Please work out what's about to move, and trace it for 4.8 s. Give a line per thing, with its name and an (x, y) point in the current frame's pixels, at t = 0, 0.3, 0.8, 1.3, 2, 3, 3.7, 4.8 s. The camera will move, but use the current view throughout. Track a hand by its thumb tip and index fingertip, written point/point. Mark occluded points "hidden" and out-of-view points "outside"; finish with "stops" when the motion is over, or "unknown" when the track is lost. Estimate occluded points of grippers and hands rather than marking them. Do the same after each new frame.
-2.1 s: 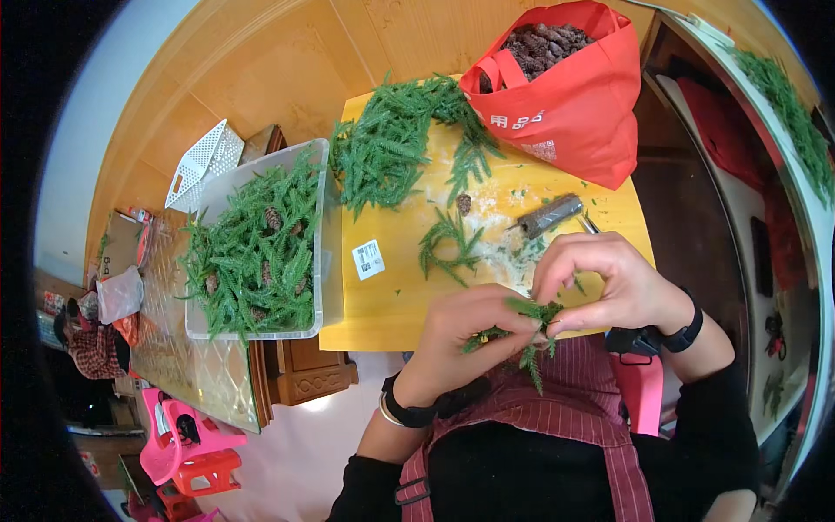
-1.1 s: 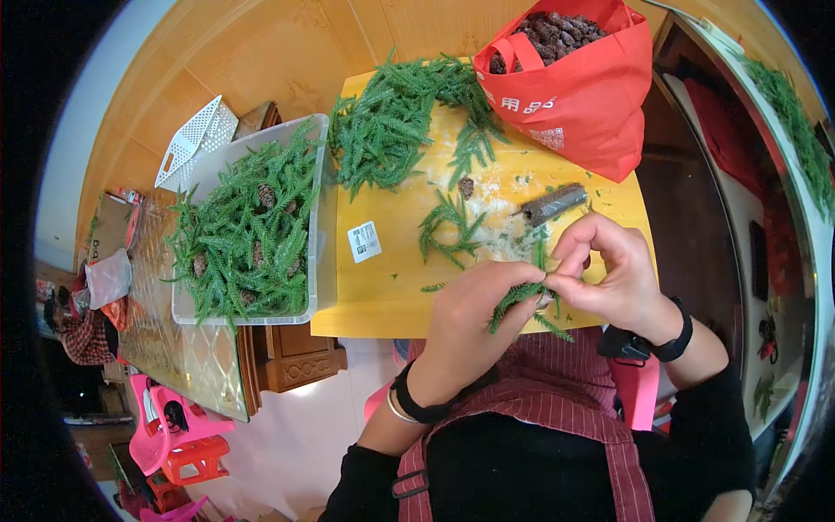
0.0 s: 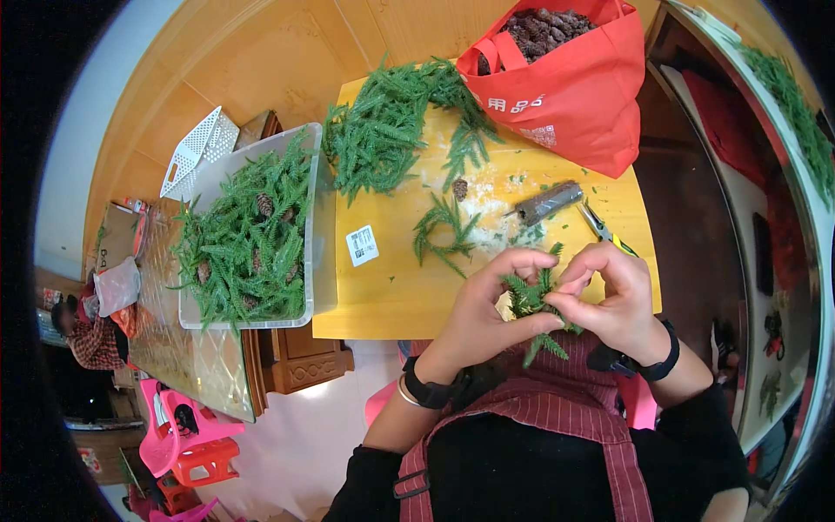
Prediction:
small green pine wreath with pinecone: (534, 300) (534, 301) (539, 313) (541, 312) (543, 304) (510, 334) (495, 347) (508, 282)
yellow and black needle-nose pliers: (604, 234) (604, 234) (604, 234) (604, 234) (604, 234) (612, 269) (591, 305) (591, 275)
left hand: (554, 327)/(549, 261) (552, 321)/(535, 269) (552, 312)/(535, 291) (544, 308)/(536, 286) (544, 305)/(535, 289) (514, 331)/(502, 298) (490, 339)/(495, 310) (508, 281)/(504, 267)
right hand: (549, 301)/(569, 278) (553, 302)/(568, 282) (564, 284)/(554, 258) (561, 285)/(564, 262) (569, 289)/(574, 276) (627, 301)/(628, 297) (615, 321)/(620, 312) (622, 300)/(635, 299)

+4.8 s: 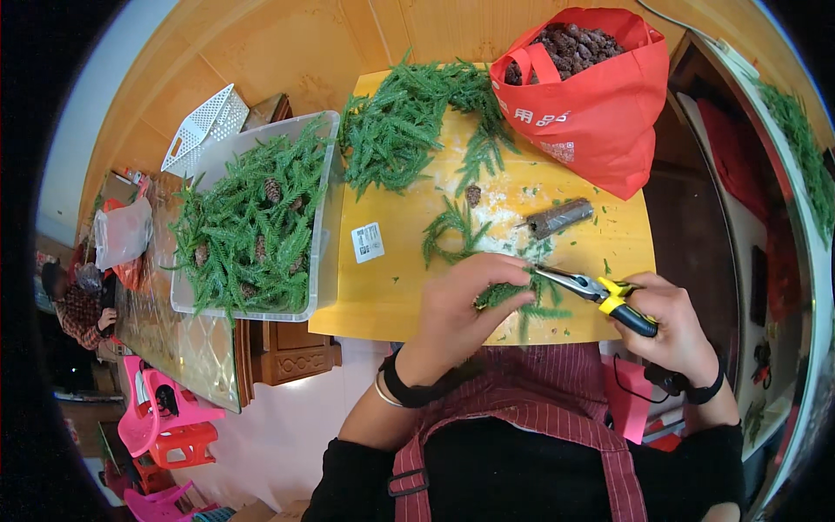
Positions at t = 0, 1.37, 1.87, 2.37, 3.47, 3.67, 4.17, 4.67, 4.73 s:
small green pine wreath with pinecone: (524, 295) (521, 344) (525, 305) (519, 321) (510, 336) (511, 335) (524, 279) (514, 340) (516, 337)
left hand: (523, 294)/(523, 280) (524, 336)/(519, 300) (527, 301)/(520, 278) (519, 311)/(512, 281) (512, 314)/(512, 287) (510, 312)/(514, 284) (512, 293)/(512, 280) (512, 329)/(514, 293) (514, 326)/(512, 289)
right hand: (628, 321)/(641, 322) (624, 330)/(627, 321) (624, 321)/(646, 320) (619, 326)/(631, 318) (607, 325)/(617, 318) (606, 326)/(618, 319) (612, 315)/(627, 317) (608, 328)/(613, 321) (609, 328)/(614, 322)

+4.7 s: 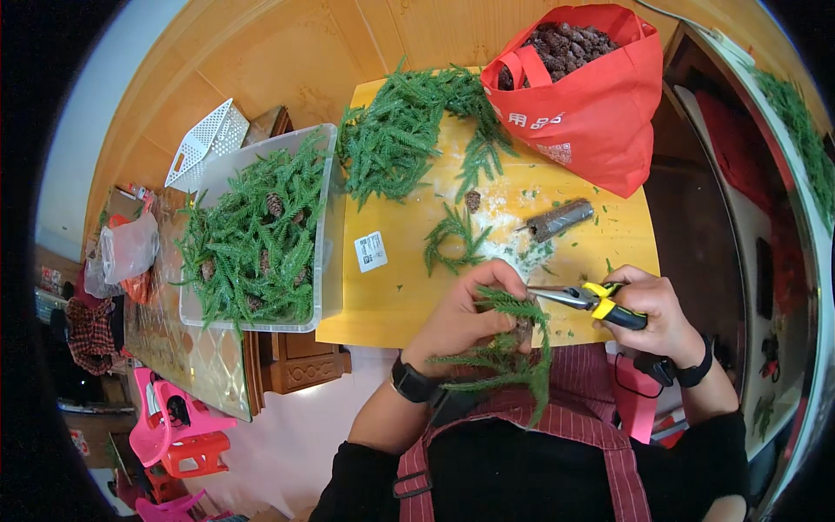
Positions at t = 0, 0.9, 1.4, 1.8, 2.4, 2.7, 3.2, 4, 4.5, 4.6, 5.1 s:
small green pine wreath with pinecone: (514, 341) (516, 313) (509, 335) (513, 309) (505, 336) (513, 289) (509, 338) (515, 328) (519, 302) stops
left hand: (511, 330)/(509, 294) (514, 302)/(508, 279) (504, 313)/(506, 286) (514, 306)/(504, 275) (496, 311)/(507, 287) (508, 297)/(505, 277) (506, 315)/(505, 289) (511, 316)/(501, 285) (516, 304)/(513, 288) stops
right hand: (609, 328)/(615, 322) (609, 329)/(612, 324) (605, 336)/(600, 320) (606, 330)/(608, 325) (604, 335)/(595, 323) (602, 328)/(603, 322) (604, 338)/(592, 326) (603, 334)/(606, 329) (605, 334)/(600, 323) (607, 334)/(598, 321) (614, 325)/(622, 324)

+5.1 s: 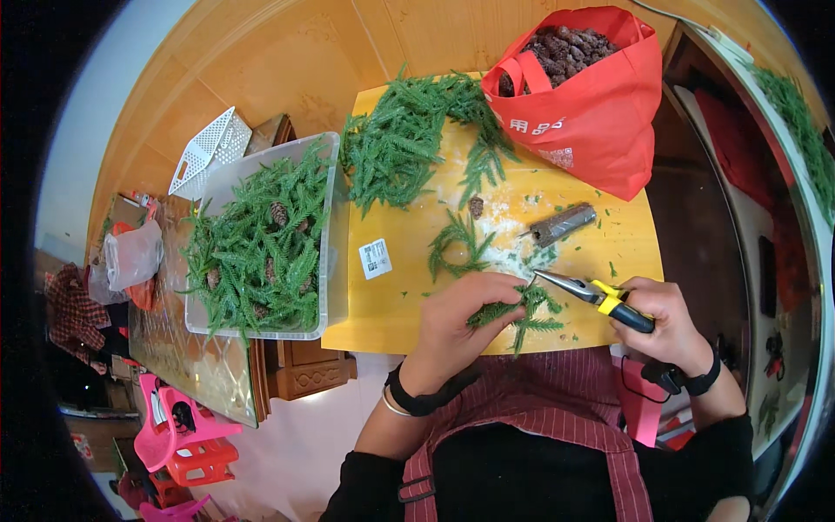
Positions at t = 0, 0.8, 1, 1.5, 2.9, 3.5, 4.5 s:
small green pine wreath with pinecone: (519, 311) (515, 308) (516, 308) (519, 312) (517, 323) (514, 334) (495, 340)
yellow and black needle-nose pliers: (600, 298) (599, 298) (598, 299) (600, 304) (602, 314) (610, 335) (608, 351)
left hand: (518, 311)/(514, 296) (514, 312)/(508, 304) (514, 314)/(507, 306) (516, 315)/(510, 306) (515, 328)/(503, 313) (516, 333)/(517, 323) (501, 334)/(501, 323)
right hand: (619, 328)/(627, 328) (619, 333)/(621, 318) (617, 335)/(619, 319) (621, 330)/(628, 324) (626, 345)/(636, 338) (657, 327)/(665, 353) (655, 390)/(651, 390)

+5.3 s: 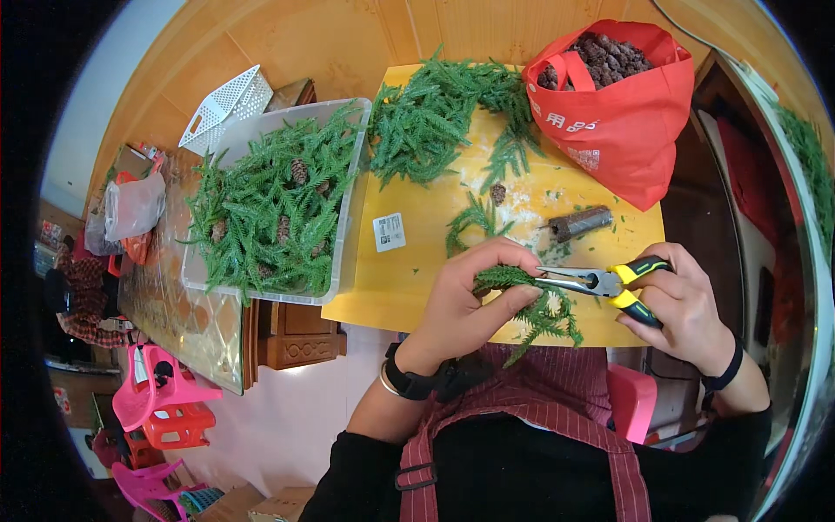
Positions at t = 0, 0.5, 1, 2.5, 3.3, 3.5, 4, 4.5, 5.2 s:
small green pine wreath with pinecone: (535, 303) (534, 305) (530, 311) (516, 360) (543, 306) (537, 298) (535, 285) (532, 285) (545, 299)
yellow and black needle-nose pliers: (611, 284) (613, 286) (610, 293) (613, 311) (622, 282) (614, 287) (607, 293) (605, 296) (618, 280)
left hand: (531, 294)/(534, 271) (534, 289)/(536, 271) (527, 286)/(533, 278) (541, 336)/(551, 329) (537, 299)/(534, 272) (542, 294)/(530, 270) (537, 289)/(531, 273) (536, 284)/(529, 277) (534, 288)/(530, 263)
right hand: (626, 319)/(639, 296) (627, 324)/(649, 305) (627, 331)/(643, 306) (635, 325)/(656, 302) (632, 338)/(636, 306) (624, 339)/(628, 306) (614, 343)/(627, 314) (612, 345)/(624, 317) (625, 339)/(635, 300)

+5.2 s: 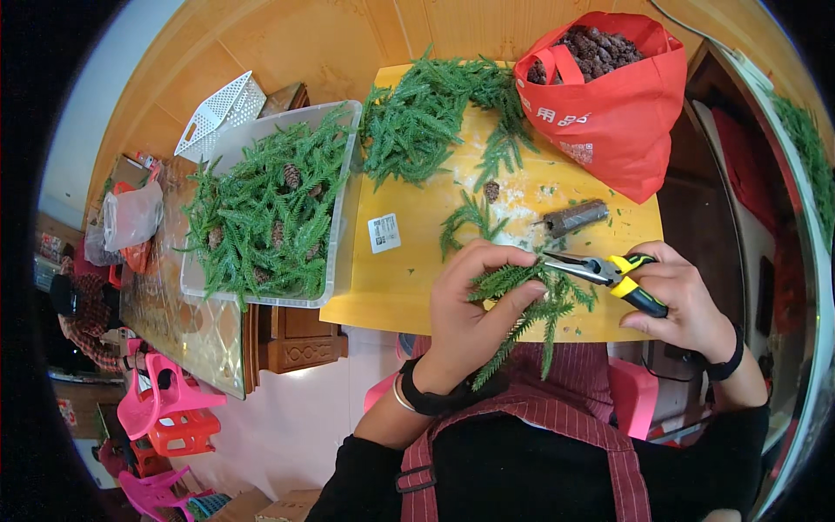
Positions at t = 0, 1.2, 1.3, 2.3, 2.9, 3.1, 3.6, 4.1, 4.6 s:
small green pine wreath with pinecone: (539, 295) (534, 319) (533, 319) (524, 300) (525, 303) (525, 305) (531, 289) (531, 284) (546, 249)
yellow and black needle-nose pliers: (613, 274) (612, 287) (612, 285) (611, 286) (612, 288) (612, 289) (616, 278) (620, 263) (606, 249)
left hand: (528, 285)/(522, 260) (536, 299)/(533, 275) (534, 299)/(531, 274) (535, 293)/(522, 267) (536, 298)/(522, 271) (535, 297)/(521, 270) (540, 300)/(527, 260) (536, 252)/(521, 253) (515, 229)/(508, 237)
right hand: (622, 334)/(632, 294) (631, 350)/(639, 316) (631, 351)/(637, 314) (627, 343)/(649, 312) (633, 341)/(655, 317) (631, 341)/(654, 316) (637, 326)/(653, 300) (644, 308)/(659, 287) (640, 292)/(653, 276)

